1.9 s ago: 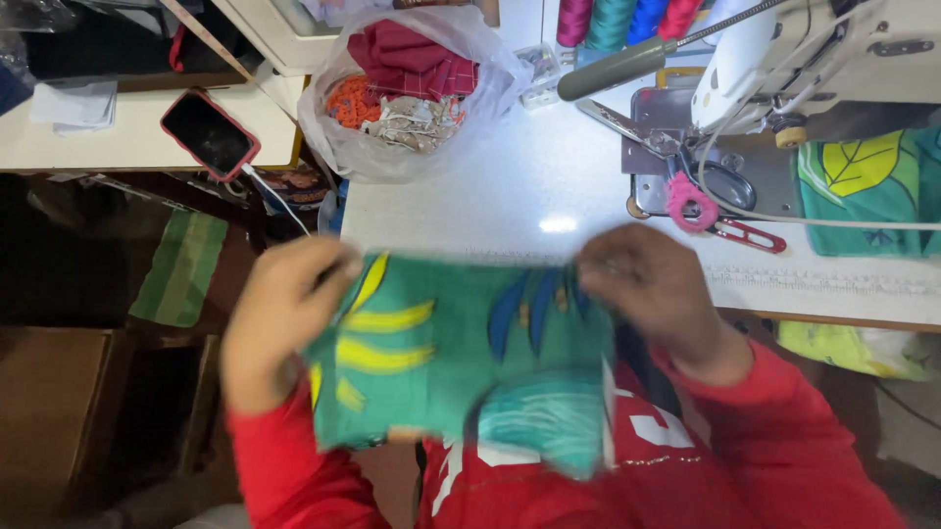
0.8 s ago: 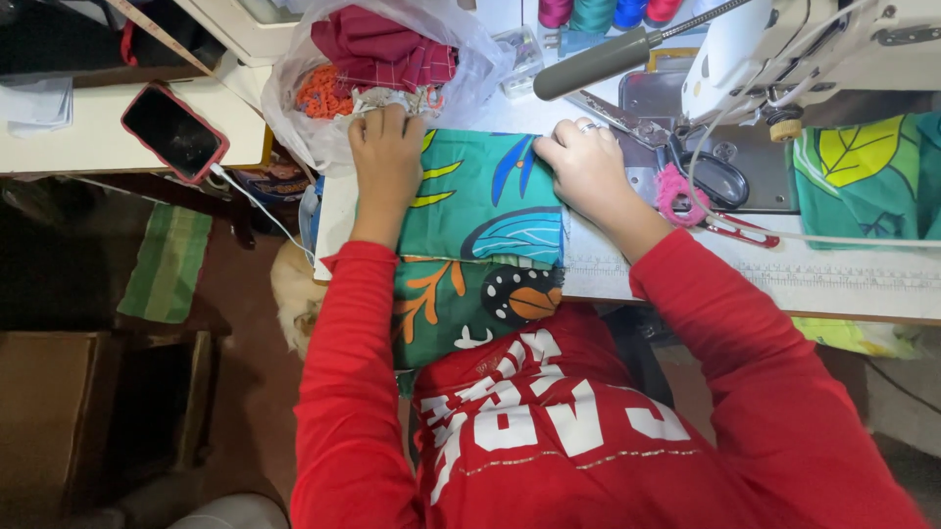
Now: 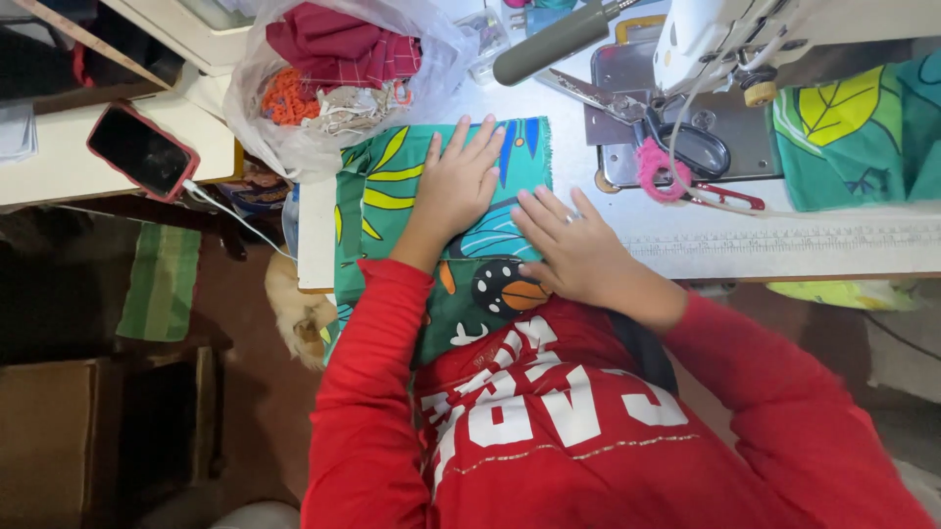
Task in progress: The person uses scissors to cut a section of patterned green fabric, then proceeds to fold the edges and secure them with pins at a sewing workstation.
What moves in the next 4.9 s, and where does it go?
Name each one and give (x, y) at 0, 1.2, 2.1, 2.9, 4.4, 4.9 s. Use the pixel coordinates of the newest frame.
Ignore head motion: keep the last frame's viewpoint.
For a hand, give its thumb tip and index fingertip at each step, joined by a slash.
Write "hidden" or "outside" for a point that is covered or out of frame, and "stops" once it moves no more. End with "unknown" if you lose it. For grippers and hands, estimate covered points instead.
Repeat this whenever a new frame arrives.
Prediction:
left hand: (496, 171)/(505, 131) (517, 190)/(518, 165) (513, 205)/(516, 170) (534, 236)/(525, 177) (531, 251)/(519, 174) (492, 234)/(485, 184)
right hand: (517, 267)/(513, 209) (551, 322)/(570, 323) (548, 227)/(544, 234) (568, 241)/(564, 253) (510, 243)/(510, 199) (492, 262)/(480, 199)

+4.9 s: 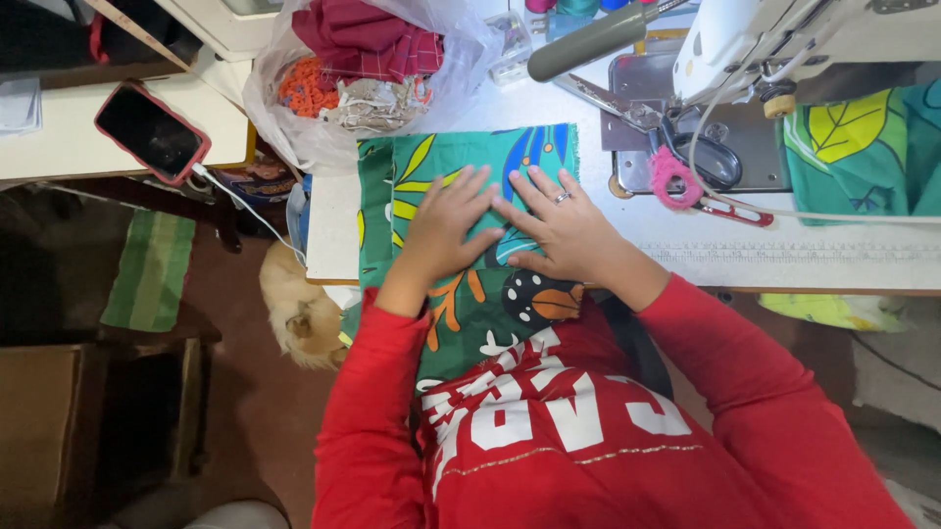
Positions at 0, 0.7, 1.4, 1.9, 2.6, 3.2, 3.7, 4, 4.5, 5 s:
green leaf-patterned fabric: (465, 256) (471, 270) (473, 270) (468, 254) (464, 237) (460, 226) (454, 227) stops
left hand: (504, 235)/(499, 185) (552, 265)/(533, 209) (488, 252)/(462, 203) (489, 243)/(481, 200) (467, 231)/(445, 179) (514, 242)/(503, 193) (529, 248)/(524, 201) (534, 251)/(526, 200) (533, 251)/(525, 201) (535, 250)/(521, 208)
right hand: (502, 262)/(494, 199) (525, 272)/(524, 212) (522, 294)/(521, 234) (487, 268)/(472, 210) (490, 262)/(510, 202) (528, 222)/(525, 190) (560, 119)/(567, 117) (565, 115)/(572, 115) (562, 118)/(565, 125) (529, 193)/(540, 198)

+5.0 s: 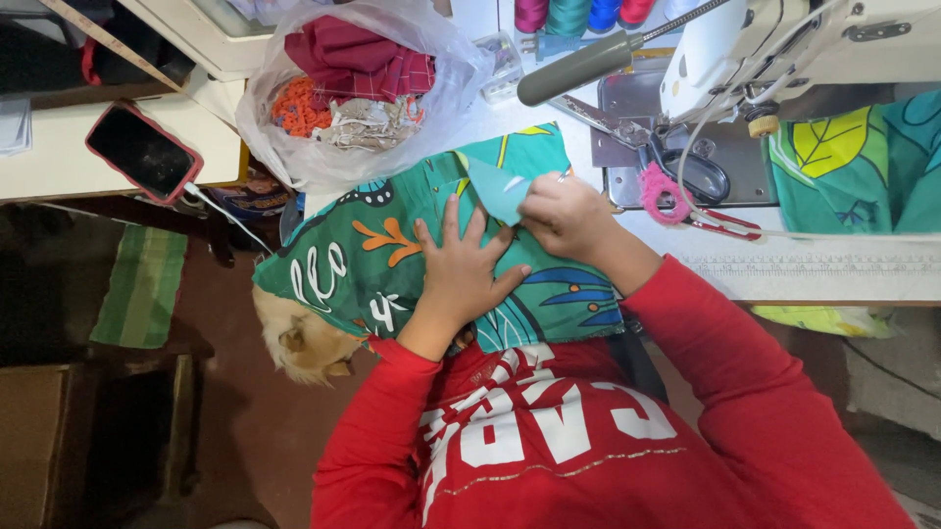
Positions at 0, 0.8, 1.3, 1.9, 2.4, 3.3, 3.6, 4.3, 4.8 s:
left hand: (529, 267)/(515, 225) (529, 267)/(519, 217) (526, 265)/(512, 225) (529, 266)/(517, 215) (530, 263)/(516, 210) stops
right hand: (522, 211)/(533, 215) (558, 148)/(555, 159) (536, 190)/(543, 199) (555, 141)/(567, 144) (544, 131)/(562, 128) (535, 141)/(551, 110) (542, 130)/(552, 110) (526, 164)/(514, 112) (529, 167)/(519, 117)

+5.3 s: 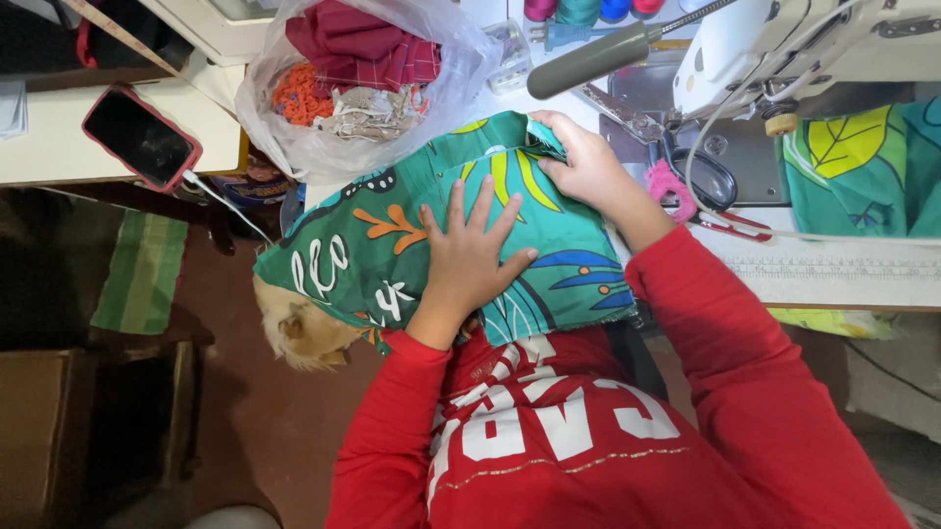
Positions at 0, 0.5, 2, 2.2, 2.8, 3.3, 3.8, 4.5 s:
right hand: (539, 163)/(528, 113) (537, 160)/(527, 114) (531, 165)/(524, 132) stops

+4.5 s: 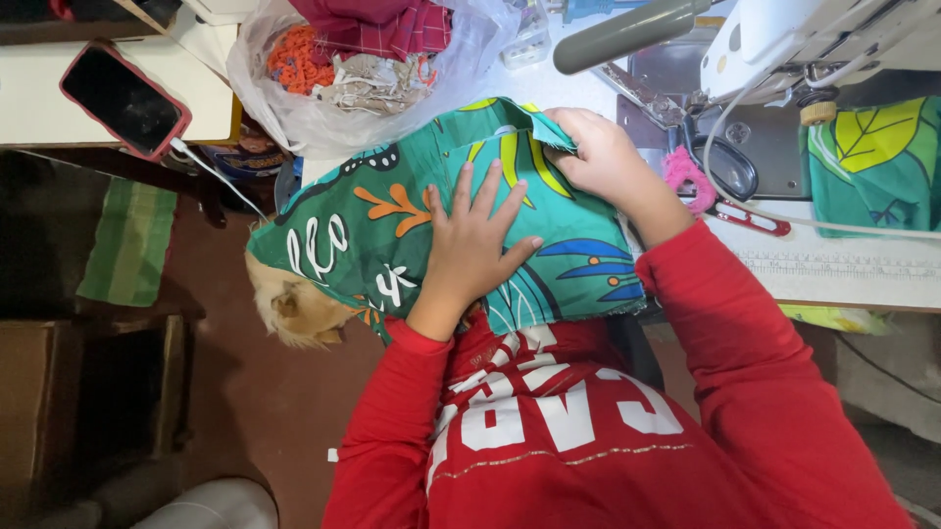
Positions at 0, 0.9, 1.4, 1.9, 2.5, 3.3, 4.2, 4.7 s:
right hand: (540, 149)/(537, 117) (541, 149)/(537, 117) (545, 153)/(540, 121) (546, 152)/(541, 125) (555, 152)/(542, 124) (556, 140)/(549, 113) stops

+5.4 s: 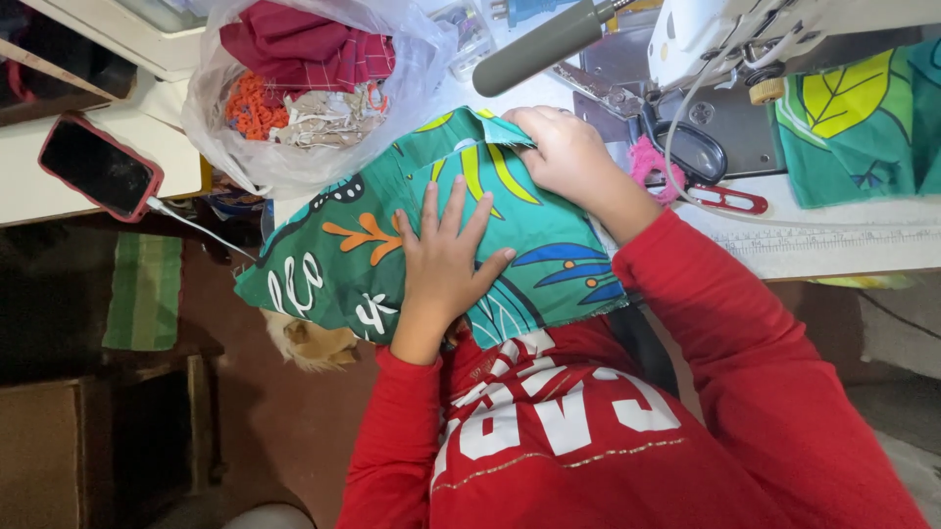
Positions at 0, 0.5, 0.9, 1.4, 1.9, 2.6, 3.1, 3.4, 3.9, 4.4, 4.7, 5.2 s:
right hand: (514, 145)/(505, 122) (515, 144)/(505, 122) (514, 145)/(505, 122) (515, 146)/(505, 124) (515, 148)/(506, 125) (515, 151)/(507, 127) (515, 154)/(508, 128) (526, 155)/(504, 126) (520, 149)/(506, 124) (536, 130)/(521, 106) (544, 115)/(537, 92) (527, 148)/(516, 114)

